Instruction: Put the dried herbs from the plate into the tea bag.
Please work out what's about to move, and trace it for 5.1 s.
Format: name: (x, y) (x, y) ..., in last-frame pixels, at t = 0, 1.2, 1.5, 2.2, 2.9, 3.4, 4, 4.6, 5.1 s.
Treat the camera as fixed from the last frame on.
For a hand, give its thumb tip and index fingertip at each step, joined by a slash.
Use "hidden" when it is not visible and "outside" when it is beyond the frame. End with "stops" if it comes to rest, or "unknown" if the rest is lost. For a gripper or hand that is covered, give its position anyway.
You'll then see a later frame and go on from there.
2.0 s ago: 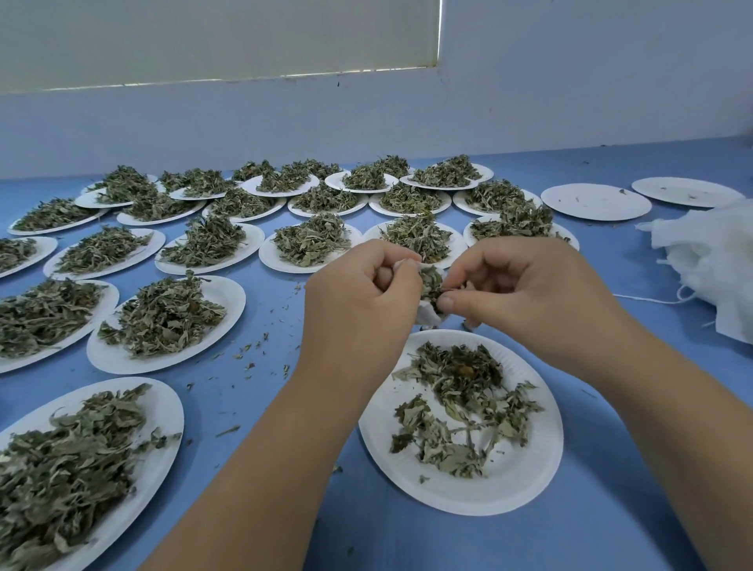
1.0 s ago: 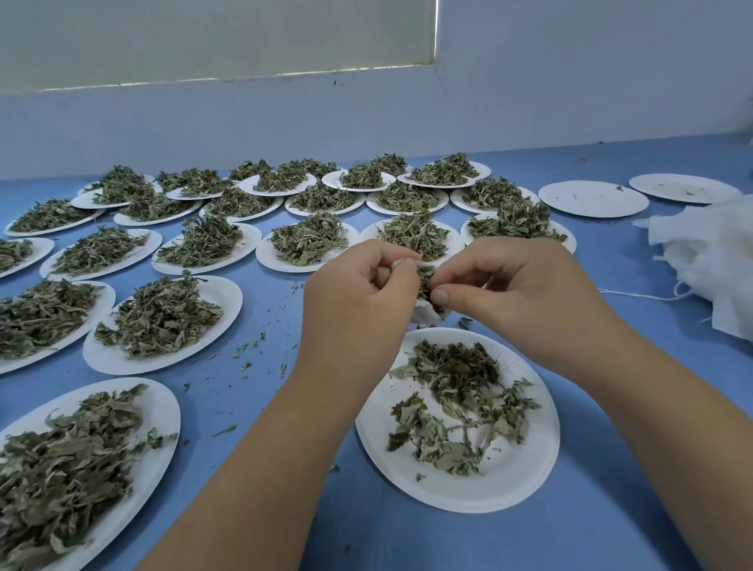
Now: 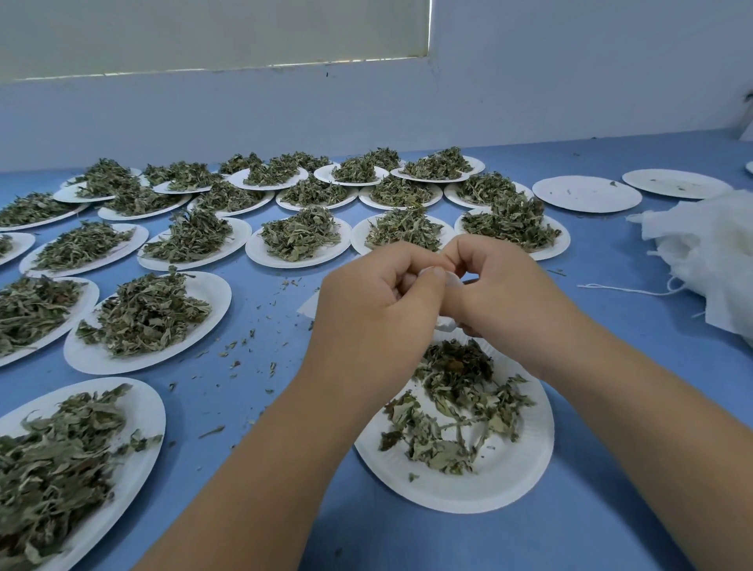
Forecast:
white tea bag: (446, 301) (434, 294) (445, 294) (385, 262) (389, 265) (392, 259) (392, 287) (386, 287) (387, 305)
bunch of dried herbs: (455, 367) (455, 367) (455, 367) (455, 367) (454, 364) (461, 334) (431, 306) (415, 288) (408, 282)
left hand: (431, 271)/(460, 275) (416, 253)/(446, 262) (433, 261)/(464, 267) (351, 216)/(377, 217) (355, 227)/(380, 225) (370, 226)/(392, 227) (377, 254)/(393, 262) (375, 255)/(392, 264) (383, 262)/(402, 268)
right hand: (419, 288)/(433, 285) (432, 305)/(409, 275) (425, 282)/(416, 268) (438, 365)/(423, 321) (438, 377)/(416, 355) (438, 346)/(430, 341) (419, 308)/(422, 320) (407, 282)/(416, 293) (379, 287)/(388, 271)

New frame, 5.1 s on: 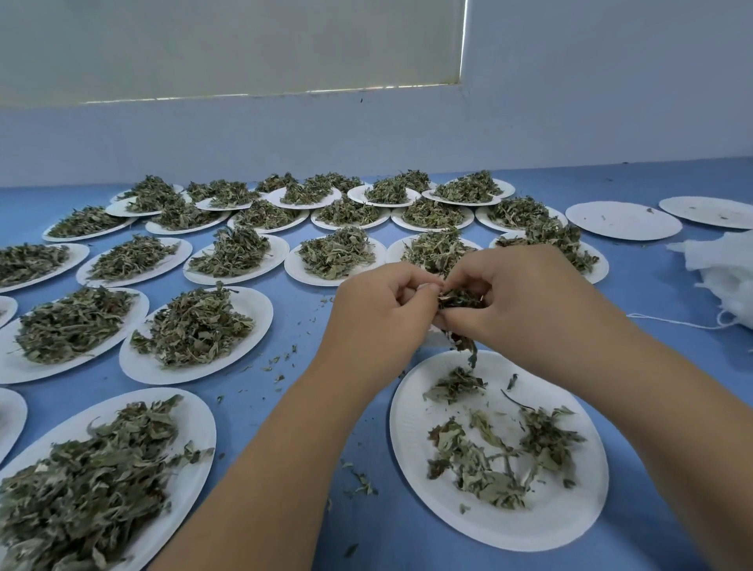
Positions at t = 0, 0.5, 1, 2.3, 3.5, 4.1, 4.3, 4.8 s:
white tea bag: (433, 330) (439, 333) (440, 331) (414, 300) (421, 308) (439, 321) (437, 323) (441, 315)
bunch of dried herbs: (456, 308) (462, 310) (463, 309) (424, 285) (421, 283) (437, 294) stops
left hand: (429, 287)/(450, 294) (434, 285)/(455, 289) (433, 283)/(456, 289) (395, 260)/(417, 265) (405, 265)/(428, 270) (422, 270)/(442, 274) stops
right hand: (427, 312)/(435, 297) (436, 308)/(430, 306) (433, 305)/(438, 311) (424, 300)/(437, 276) (443, 308)/(409, 268) (442, 299)/(433, 294) (446, 311)/(435, 321) (429, 295)/(439, 269)

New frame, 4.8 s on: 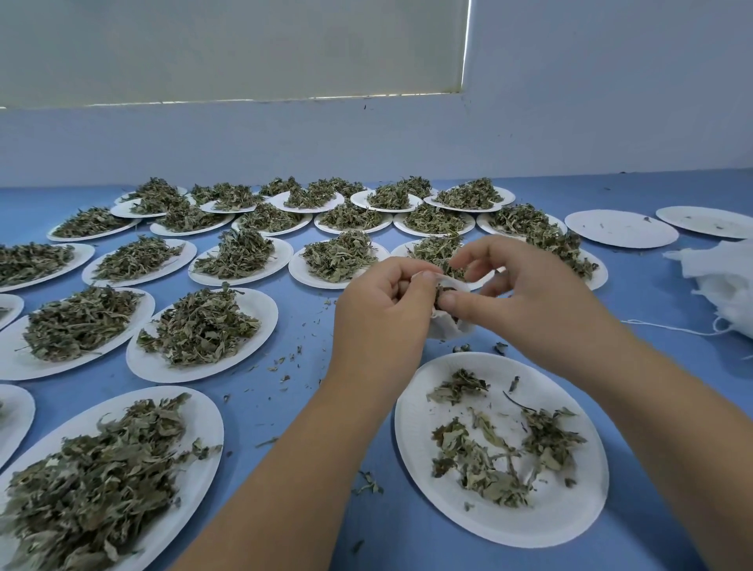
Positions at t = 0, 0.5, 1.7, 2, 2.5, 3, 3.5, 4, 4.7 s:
white tea bag: (446, 317) (461, 337) (452, 315) (460, 323) (455, 319) (447, 306) (431, 297) (434, 296) (445, 303)
bunch of dried herbs: (549, 441) (549, 441) (549, 441) (549, 441) (549, 441) (549, 441) (546, 436) (533, 443) (541, 368)
left hand: (428, 271)/(451, 276) (457, 291)/(481, 293) (435, 271)/(461, 283) (447, 282)/(473, 296) (441, 274)/(464, 284) (422, 260)/(442, 268) (403, 254)/(423, 259) (404, 256)/(423, 262) (422, 263)/(442, 270)
right hand: (434, 297)/(444, 272) (444, 307)/(449, 311) (438, 283)/(429, 295) (446, 297)/(449, 308) (434, 292)/(459, 309) (524, 450)/(496, 365) (525, 470)/(505, 409) (530, 438)/(554, 452) (518, 369)/(530, 380)

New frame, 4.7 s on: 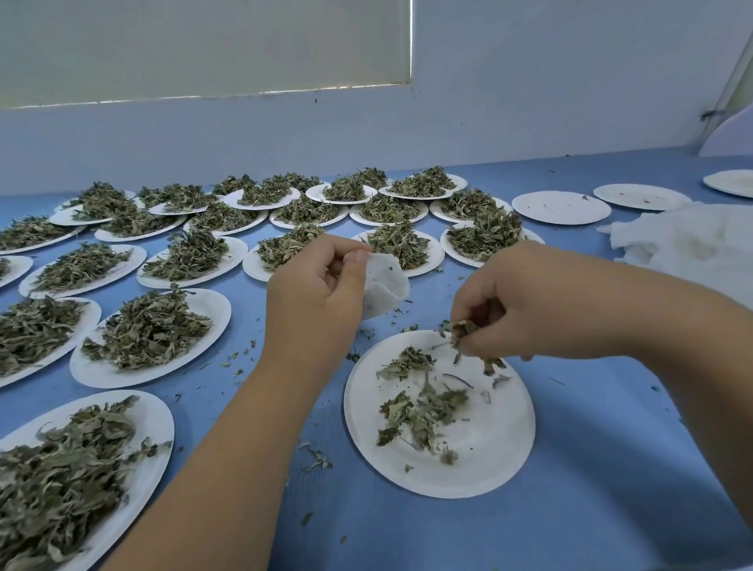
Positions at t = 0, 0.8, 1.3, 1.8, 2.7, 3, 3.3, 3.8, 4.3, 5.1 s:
white tea bag: (382, 285) (408, 299) (404, 299) (408, 304) (406, 309) (410, 308) (404, 308) (403, 308) (397, 291) (399, 297)
bunch of dried herbs: (468, 337) (421, 294) (411, 301) (413, 291) (421, 295) (428, 296) (412, 293) (409, 296) (400, 292) (399, 283)
left hand: (359, 248)/(375, 254) (393, 266)/(404, 272) (394, 268)/(408, 274) (397, 270)/(417, 276) (392, 270)/(413, 275) (401, 272)/(421, 278) (392, 269)/(413, 274) (392, 267)/(410, 272) (376, 257)/(394, 260) (387, 262)/(403, 264)
right hand: (451, 340)/(459, 349) (428, 289)/(440, 293) (409, 287)/(422, 300) (411, 284)/(430, 297) (393, 283)/(406, 299) (408, 289)/(420, 309) (398, 303)/(389, 284) (400, 288)/(404, 290) (410, 272)/(425, 265) (391, 294)/(412, 285)

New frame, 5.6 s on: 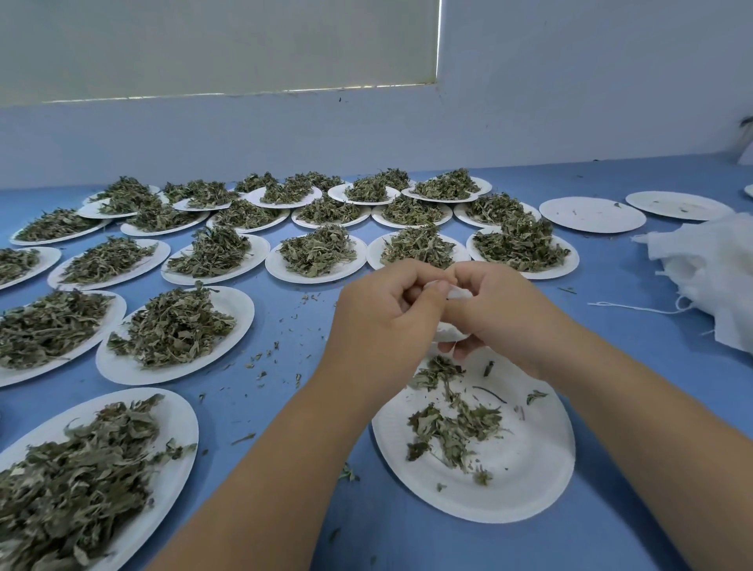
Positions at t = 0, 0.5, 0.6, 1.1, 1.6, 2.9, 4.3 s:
white tea bag: (451, 316) (444, 316) (451, 327) (427, 302) (417, 292) (422, 296) (444, 325)
bunch of dried herbs: (453, 430) (453, 430) (453, 430) (453, 430) (437, 415) (436, 415) (470, 316)
left hand: (440, 282)/(463, 288) (430, 276)/(451, 280) (443, 284)/(463, 290) (403, 254)/(424, 261) (388, 249)/(407, 257) (395, 256)/(414, 260) (429, 284)/(439, 291)
right hand: (422, 307)/(426, 306) (422, 303)/(421, 310) (426, 312)/(421, 315) (429, 292)/(436, 320) (441, 462)/(394, 367) (408, 448)/(394, 407) (446, 316)/(440, 316)

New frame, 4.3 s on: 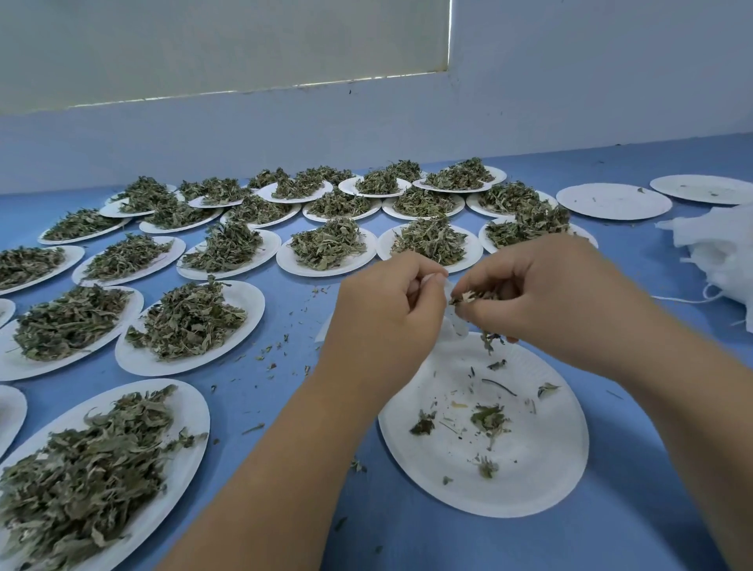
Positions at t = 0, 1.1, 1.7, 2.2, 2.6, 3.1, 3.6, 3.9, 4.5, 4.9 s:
white tea bag: (452, 316) (446, 319) (447, 319) (446, 317) (446, 315) (427, 293) (437, 297) (452, 297) (464, 316) (457, 305)
bunch of dried herbs: (478, 306) (462, 300) (460, 302) (457, 303) (444, 293) (428, 282) (434, 280) hidden hidden hidden
left hand: (436, 273)/(446, 281) (435, 276)/(453, 282) (434, 274)/(455, 280) (434, 271)/(454, 277) (432, 270)/(455, 276) (405, 251)/(422, 255) (419, 255)/(437, 261) (437, 261)/(460, 266) (456, 277)/(478, 285) (444, 268)/(474, 271)
right hand: (453, 306)/(446, 306) (446, 313)/(438, 288) (439, 302)/(436, 303) (435, 299)/(426, 294) (436, 292)/(426, 291) (440, 302)/(438, 288) (434, 289)/(438, 269) (431, 289)/(437, 267) (444, 294)/(443, 289) (437, 298)/(439, 289)

